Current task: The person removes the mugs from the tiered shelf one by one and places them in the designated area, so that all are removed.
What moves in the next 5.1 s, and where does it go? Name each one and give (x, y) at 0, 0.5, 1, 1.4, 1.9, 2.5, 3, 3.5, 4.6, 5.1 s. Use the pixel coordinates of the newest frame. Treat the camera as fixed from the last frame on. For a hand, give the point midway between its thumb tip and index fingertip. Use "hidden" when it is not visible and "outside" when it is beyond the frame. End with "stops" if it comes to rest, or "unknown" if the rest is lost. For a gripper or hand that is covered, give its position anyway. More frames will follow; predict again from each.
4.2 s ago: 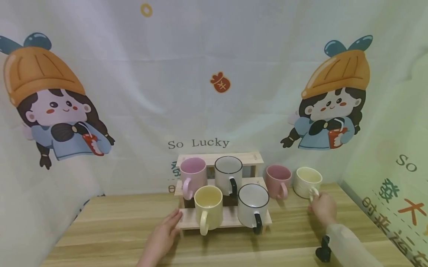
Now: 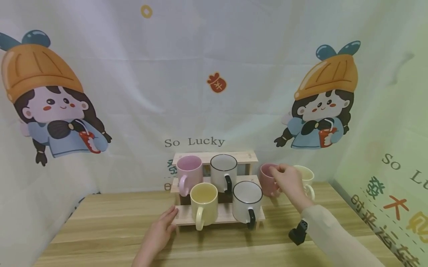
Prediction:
white mug with black rim and handle: (223, 173) (223, 173) (223, 173) (223, 173) (223, 173) (224, 172) (224, 172) (224, 169) (250, 157) (266, 160)
right hand: (263, 169) (252, 168) (239, 169) (230, 172) (222, 173) (219, 178) (220, 178) (222, 174) (247, 166) (262, 169)

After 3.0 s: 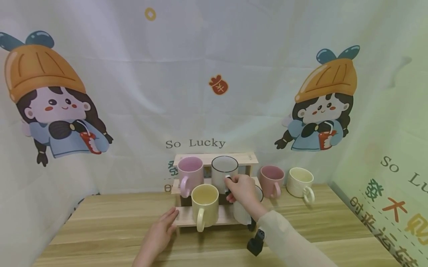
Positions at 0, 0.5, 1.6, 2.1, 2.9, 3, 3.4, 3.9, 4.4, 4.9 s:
white mug with black rim and handle: (225, 174) (225, 171) (251, 159) (268, 162) (279, 183) (280, 183) (283, 189) (280, 198) (280, 201) (277, 201)
right hand: (221, 180) (223, 175) (248, 167) (263, 170) (274, 189) (275, 190) (277, 197) (275, 204) (275, 207) (271, 207)

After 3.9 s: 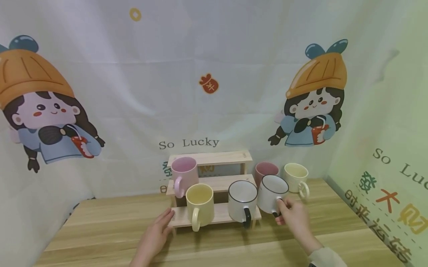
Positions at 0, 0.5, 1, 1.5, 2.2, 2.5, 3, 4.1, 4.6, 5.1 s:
white mug with black rim and handle: (273, 194) (273, 198) (270, 197) (266, 196) stops
right hand: (270, 201) (270, 204) (266, 204) (263, 204) (261, 203) (263, 197) (262, 188) (231, 181) (213, 184) (201, 183)

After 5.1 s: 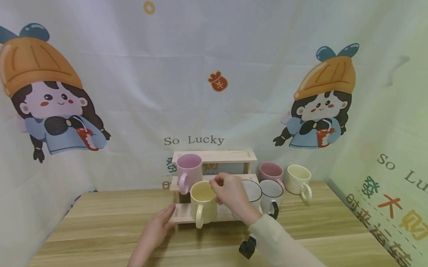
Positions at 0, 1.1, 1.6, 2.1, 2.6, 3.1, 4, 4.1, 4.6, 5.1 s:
light pink mug: (190, 172) (190, 172) (189, 171) (189, 171) (190, 171) (186, 171) (197, 158) (199, 158) (214, 155) (230, 155)
right hand: (206, 180) (189, 180) (179, 181) (177, 181) (176, 179) (177, 177) (185, 166) (188, 165) (203, 163) (220, 162)

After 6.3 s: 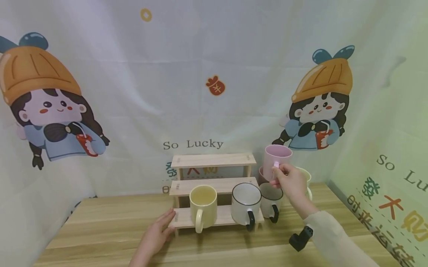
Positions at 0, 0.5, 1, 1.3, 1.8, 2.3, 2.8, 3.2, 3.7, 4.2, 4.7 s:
light pink mug: (277, 163) (297, 173) (300, 184) (300, 190) (298, 197) stops
right hand: (265, 168) (283, 176) (289, 188) (289, 193) (289, 200) (288, 203) (288, 206) (289, 204) (295, 201) (293, 200) (282, 201)

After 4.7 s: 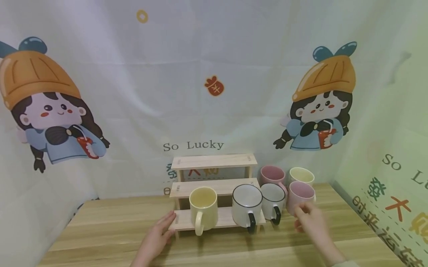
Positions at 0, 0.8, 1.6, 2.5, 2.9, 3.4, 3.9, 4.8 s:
white mug with black rim and handle: (247, 206) (247, 206) (247, 206) (247, 206) (247, 207) (251, 208) (263, 206) (290, 203)
right hand: (284, 203) (256, 207) (242, 214) (239, 215) (242, 215) (248, 218) (261, 216) (287, 214)

